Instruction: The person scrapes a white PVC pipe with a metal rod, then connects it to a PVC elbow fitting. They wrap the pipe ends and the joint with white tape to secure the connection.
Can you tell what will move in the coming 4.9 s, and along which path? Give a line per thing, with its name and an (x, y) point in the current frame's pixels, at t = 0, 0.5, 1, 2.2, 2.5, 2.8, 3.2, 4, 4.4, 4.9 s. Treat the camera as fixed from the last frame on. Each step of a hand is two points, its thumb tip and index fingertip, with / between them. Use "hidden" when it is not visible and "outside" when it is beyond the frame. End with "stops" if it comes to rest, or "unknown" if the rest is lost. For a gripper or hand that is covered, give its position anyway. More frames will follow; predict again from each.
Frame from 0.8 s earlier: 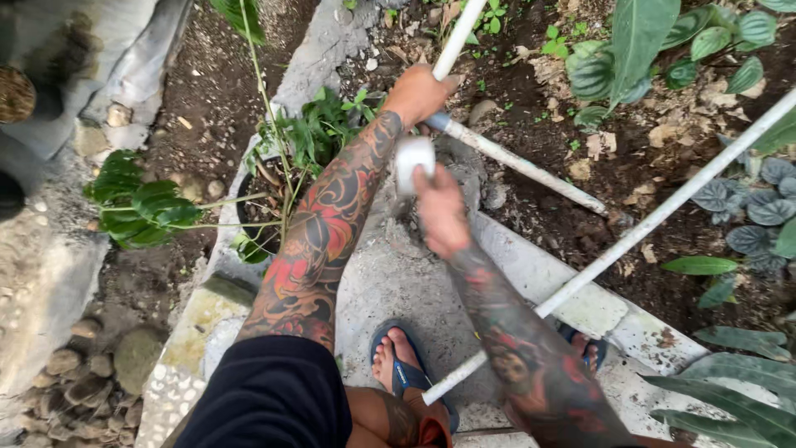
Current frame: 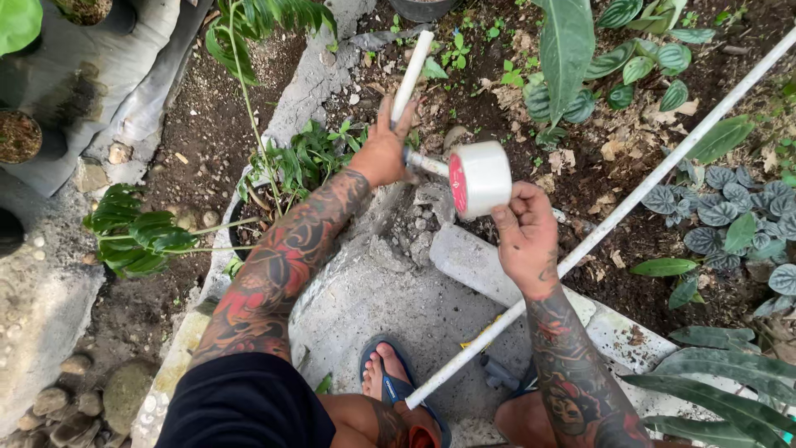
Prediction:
roll of white tape with red core: (480, 179) (435, 221) (452, 233) (530, 239) (517, 244) (516, 246) (488, 245) (457, 273) (455, 244) (421, 197)
white PVC pipe with grey elbow fitting: (412, 158) (389, 144) stops
left hand: (410, 183)/(409, 99) (455, 275)/(415, 173) (469, 265)/(447, 232) (515, 284)/(512, 184) (494, 272)/(510, 225) (480, 274)/(513, 230) (459, 283)/(490, 212) (423, 315)/(478, 215) (434, 281)/(457, 187) (391, 209)/(396, 156)
right hand: (495, 204)/(505, 188) (474, 242)/(479, 218) (493, 260)/(506, 240) (524, 304)/(573, 280) (500, 296)/(554, 275) (490, 296)/(536, 262) (520, 303)/(535, 251) (520, 292)/(501, 259) (511, 274)/(512, 261) (439, 157)/(450, 146)

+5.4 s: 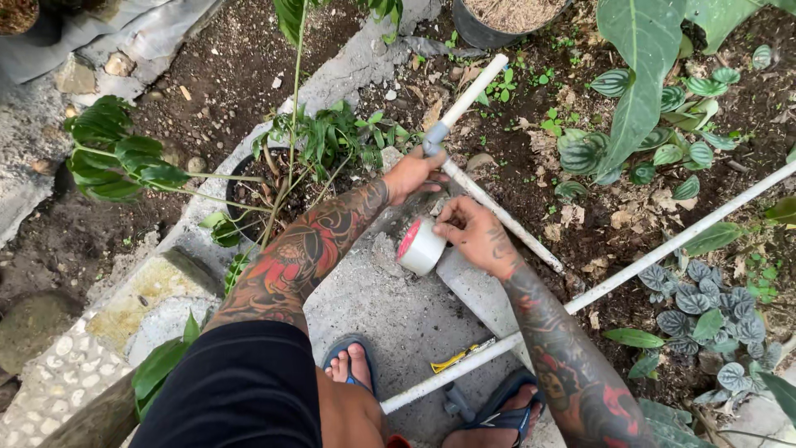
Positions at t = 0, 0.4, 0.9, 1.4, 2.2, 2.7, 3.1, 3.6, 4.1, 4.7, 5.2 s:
roll of white tape with red core: (422, 245) (447, 196) (431, 196) (440, 196) (452, 192) (451, 192) (472, 155) (482, 141) (488, 173) (434, 194) (440, 182)
left hand: (448, 154)/(448, 158) (456, 158)/(452, 160) (449, 182)/(448, 149) (454, 182)/(443, 135) (464, 183)/(459, 137) (460, 180)/(450, 135) (453, 175)/(441, 140) (468, 173)/(452, 143) (455, 171)/(448, 145) (455, 149)/(439, 135) (447, 171)/(430, 101)
right hand: (440, 228)/(447, 220) (460, 167)/(471, 146) (464, 171)/(486, 153) (472, 168)/(494, 150) (482, 155)/(482, 149) (466, 189)/(475, 171) (464, 185)/(471, 171) (512, 120)/(489, 131) (528, 147)/(486, 148) (452, 184)/(439, 188) (432, 173)/(430, 168)

